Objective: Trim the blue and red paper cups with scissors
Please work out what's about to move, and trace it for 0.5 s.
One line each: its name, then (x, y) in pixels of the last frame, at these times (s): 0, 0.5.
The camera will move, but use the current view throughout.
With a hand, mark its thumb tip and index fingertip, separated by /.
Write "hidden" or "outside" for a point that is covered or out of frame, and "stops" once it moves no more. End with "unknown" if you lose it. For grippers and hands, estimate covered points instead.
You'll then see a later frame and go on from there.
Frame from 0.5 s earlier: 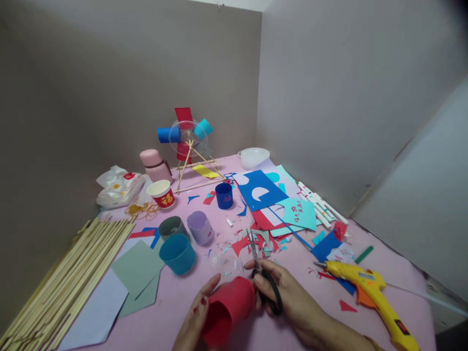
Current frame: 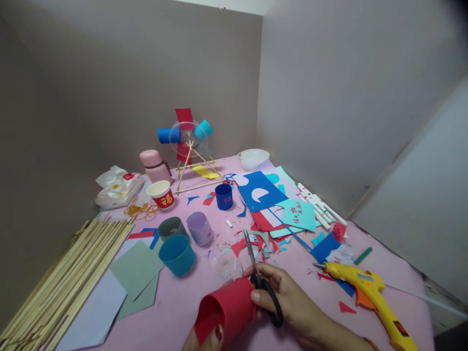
red paper cup: (225, 311) (211, 298)
right hand: (249, 299)/(244, 279) (251, 285)/(247, 275)

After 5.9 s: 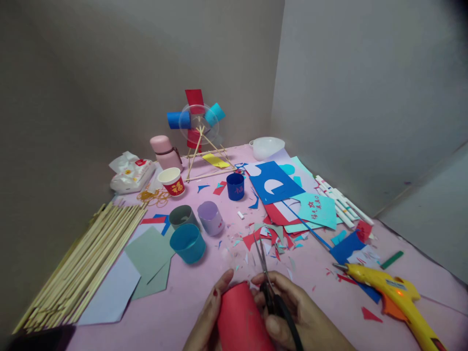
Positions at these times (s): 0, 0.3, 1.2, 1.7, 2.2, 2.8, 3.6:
red paper cup: (241, 320) (238, 320) (229, 323) (239, 326) (237, 343) (250, 299) (231, 302)
black-handled scissors: (269, 290) (271, 289) (267, 295) (266, 297) (270, 328) (285, 289) (271, 297)
right hand: (265, 333)/(251, 287) (271, 324)/(258, 286) (267, 334)/(256, 291) (256, 339)/(250, 308) outside/(248, 285) (273, 298)/(262, 273) (251, 328)/(256, 300)

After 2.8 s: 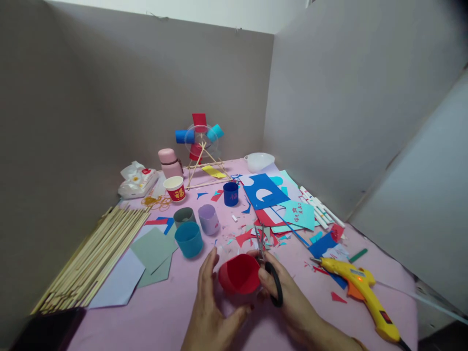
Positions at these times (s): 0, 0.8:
red paper cup: (240, 276) (225, 279)
black-handled scissors: (266, 265) (256, 273)
left hand: (246, 294)/(216, 252) (248, 287)/(232, 257)
right hand: (255, 268)/(250, 258) (239, 292)/(245, 277)

